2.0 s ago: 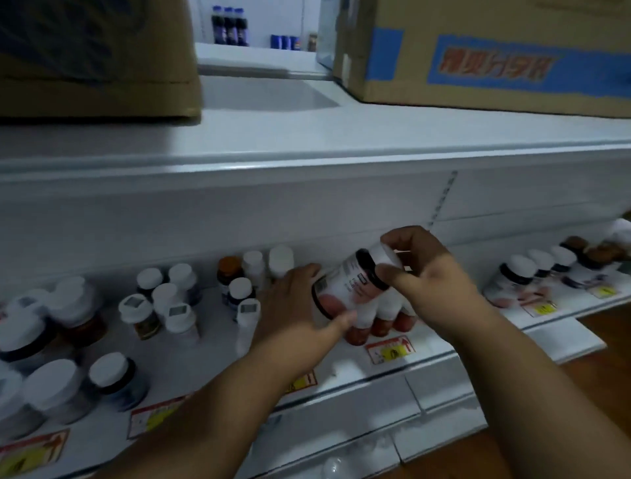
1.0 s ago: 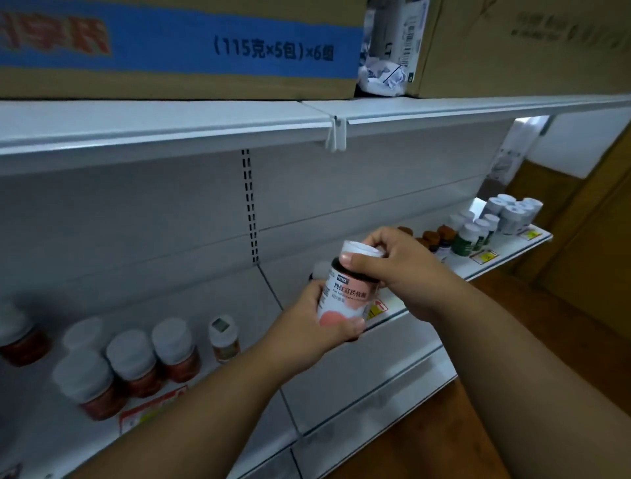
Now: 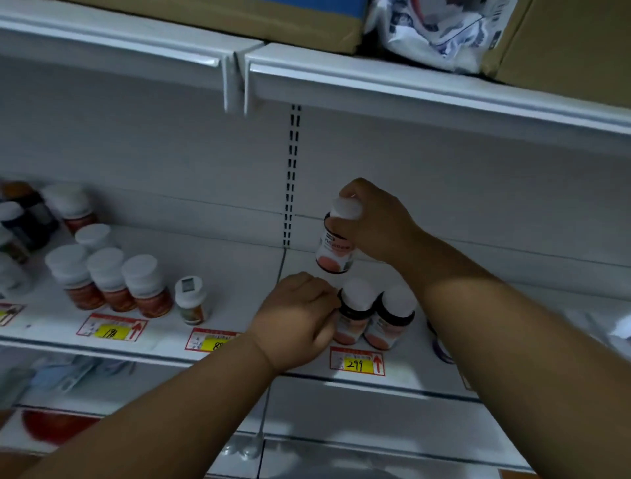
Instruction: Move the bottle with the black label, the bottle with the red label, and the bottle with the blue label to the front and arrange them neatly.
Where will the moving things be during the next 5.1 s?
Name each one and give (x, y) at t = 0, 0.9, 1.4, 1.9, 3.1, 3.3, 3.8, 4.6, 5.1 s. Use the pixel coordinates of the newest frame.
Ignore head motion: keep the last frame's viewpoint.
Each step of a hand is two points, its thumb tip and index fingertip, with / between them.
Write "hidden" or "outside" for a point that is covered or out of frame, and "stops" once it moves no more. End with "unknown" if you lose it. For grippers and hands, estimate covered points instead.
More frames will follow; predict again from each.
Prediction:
dark bottle with pink-and-white label and white cap: (339, 237) (319, 266) (334, 271) stops
white bottle with red label: (74, 208) (74, 208) (74, 208) (70, 210) (183, 225) (160, 233) (149, 243) hidden hidden
left hand: (329, 312)/(333, 306) (308, 317)/(321, 292) (133, 282)/(148, 262) outside (93, 272)/(101, 212) (109, 280)/(107, 212) (117, 280)/(111, 217) outside outside
right hand: (326, 220)/(340, 199) (311, 249)/(311, 229) (158, 223)/(162, 211) (5, 196)/(26, 175) (131, 197)/(158, 185) (115, 216)/(137, 201) (107, 237)/(130, 224) outside outside/(1, 199)

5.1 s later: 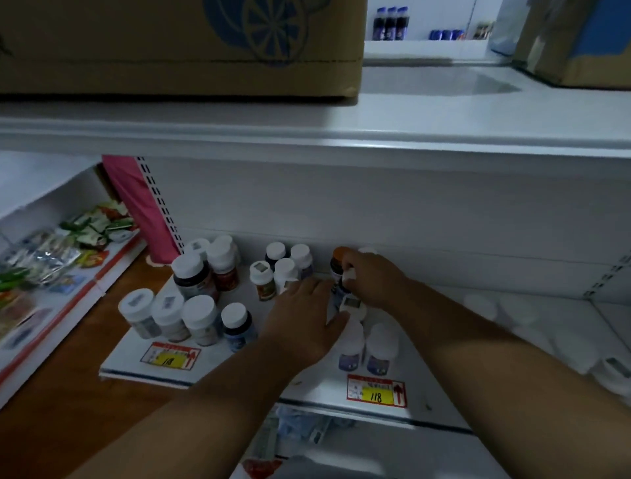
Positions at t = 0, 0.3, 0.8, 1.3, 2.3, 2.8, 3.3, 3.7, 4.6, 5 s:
dark bottle with blue label and white cap: (345, 281) (358, 265) (336, 311) (283, 331) (266, 331) stops
small white bottle with brown-and-green label: (293, 297) (293, 297) (293, 297) (292, 297) (290, 297) (288, 275) (331, 326) (570, 433) outside outside
left hand: (347, 309)/(332, 277) (356, 295)/(336, 259) (360, 347)/(335, 305) (238, 335)/(244, 305) (253, 318)/(258, 290) (273, 314)/(265, 265) (319, 370)/(327, 334) outside/(551, 410) (617, 402)/outside (623, 398)/(630, 397)
right hand: (348, 278)/(348, 269) (368, 227)/(364, 240) (332, 279)/(328, 270) (271, 320)/(283, 315) (288, 294)/(291, 283) (295, 239)/(292, 263) (332, 294)/(341, 296) (593, 404)/(583, 394) outside outside/(621, 349)

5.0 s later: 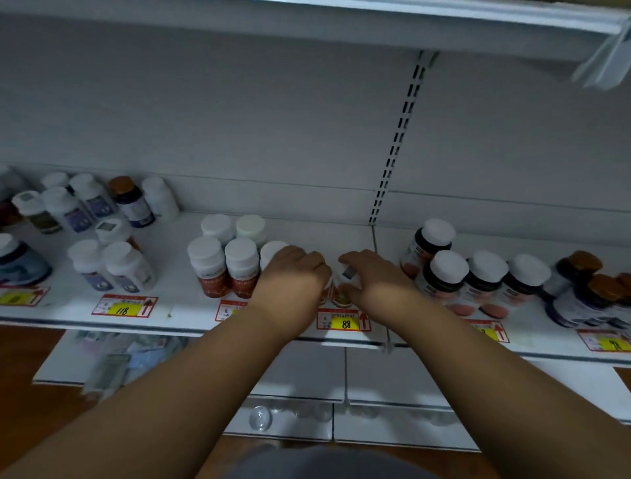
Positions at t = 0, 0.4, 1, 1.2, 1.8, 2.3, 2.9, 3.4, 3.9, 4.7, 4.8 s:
purple bottle with brown cap: (131, 201) (131, 201) (131, 201) (128, 202) (122, 188) (129, 268) outside outside outside outside outside
left hand: (302, 287)/(313, 287) (260, 273)/(273, 259) (0, 258)/(11, 243) (16, 246)/(23, 232) (11, 208)/(4, 183) (5, 303)/(74, 278) outside outside outside outside/(600, 245) outside/(605, 242)
right hand: (339, 285)/(338, 254) (296, 240)/(291, 215) (16, 223)/(21, 210) (66, 186)/(75, 173) (72, 167)/(70, 152) (48, 215)/(38, 211) outside outside outside (608, 261)/(611, 260) (620, 251)/(623, 253)

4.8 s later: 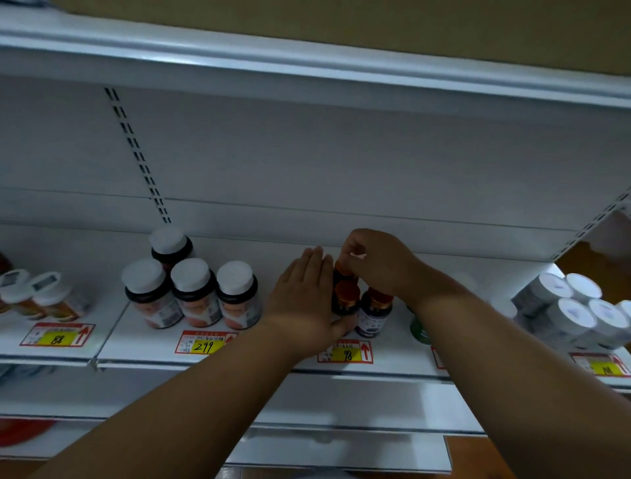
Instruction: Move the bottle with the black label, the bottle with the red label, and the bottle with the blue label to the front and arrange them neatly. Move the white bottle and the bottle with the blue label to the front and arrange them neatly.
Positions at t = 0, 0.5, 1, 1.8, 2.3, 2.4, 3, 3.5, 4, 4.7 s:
purple bottle with brown cap: (344, 271) (279, 298) hidden hidden hidden hidden hidden hidden hidden hidden
left hand: (358, 311)/(328, 248) (105, 311)/(115, 286) outside outside outside outside outside outside outside outside
right hand: (340, 257)/(344, 259) (113, 246)/(119, 242) outside outside outside outside outside outside outside outside

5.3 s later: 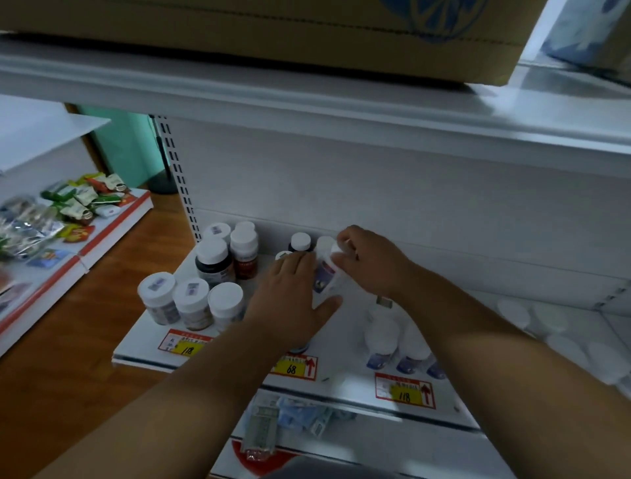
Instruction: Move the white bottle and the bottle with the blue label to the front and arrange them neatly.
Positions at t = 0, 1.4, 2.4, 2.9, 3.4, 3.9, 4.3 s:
white bottle with blue-purple label: (326, 270) (417, 313) stops
white bottle with blue-purple label: (324, 244) (324, 244) (322, 262) (316, 272) (402, 258) (453, 301) (433, 319)
left hand: (339, 292)/(316, 250) (420, 316)/(383, 271) (353, 297)/(332, 263) (321, 293)/(304, 260) (393, 289)/(365, 244) (454, 348)/(426, 282) (441, 360)/(428, 292)
right hand: (334, 252)/(341, 246) (387, 261)/(383, 248) (327, 257)/(339, 253) (321, 285)/(325, 259) (425, 250)/(412, 237) (486, 300)/(466, 287) (451, 325)/(434, 307)

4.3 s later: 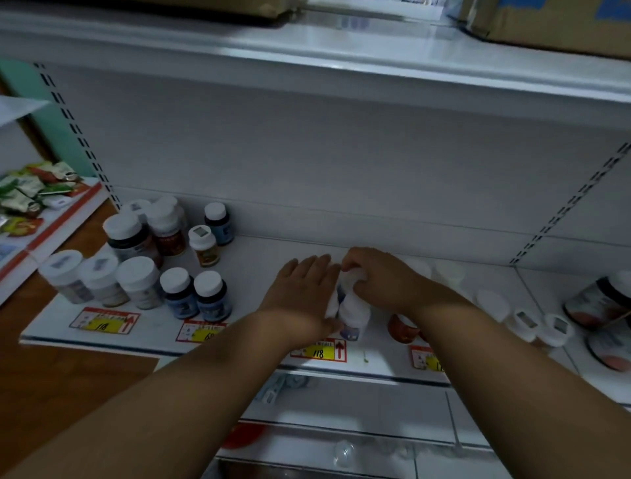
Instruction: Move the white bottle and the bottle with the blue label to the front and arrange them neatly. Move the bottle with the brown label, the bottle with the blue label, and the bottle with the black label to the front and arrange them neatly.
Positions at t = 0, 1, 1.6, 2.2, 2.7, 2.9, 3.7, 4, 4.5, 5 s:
small white bottle with brown-and-green label: (204, 245) (204, 245) (204, 245) (198, 249) (219, 227) (310, 269) outside (610, 350) (619, 351) outside
left hand: (346, 316)/(337, 254) (332, 317)/(328, 254) (328, 304)/(307, 240) (156, 260)/(156, 231) (207, 238)/(222, 202) (314, 291)/(323, 239) (620, 392)/(603, 338) (584, 359)/(579, 310) (566, 356)/(564, 309) (431, 368)/(420, 314)
right hand: (358, 283)/(344, 269) (350, 263)/(350, 256) (336, 243)/(340, 232) (195, 249)/(190, 233) (231, 202)/(252, 213) (325, 245)/(328, 231) outside (599, 342)/(609, 333) (598, 332)/(592, 314) (469, 307)/(470, 299)

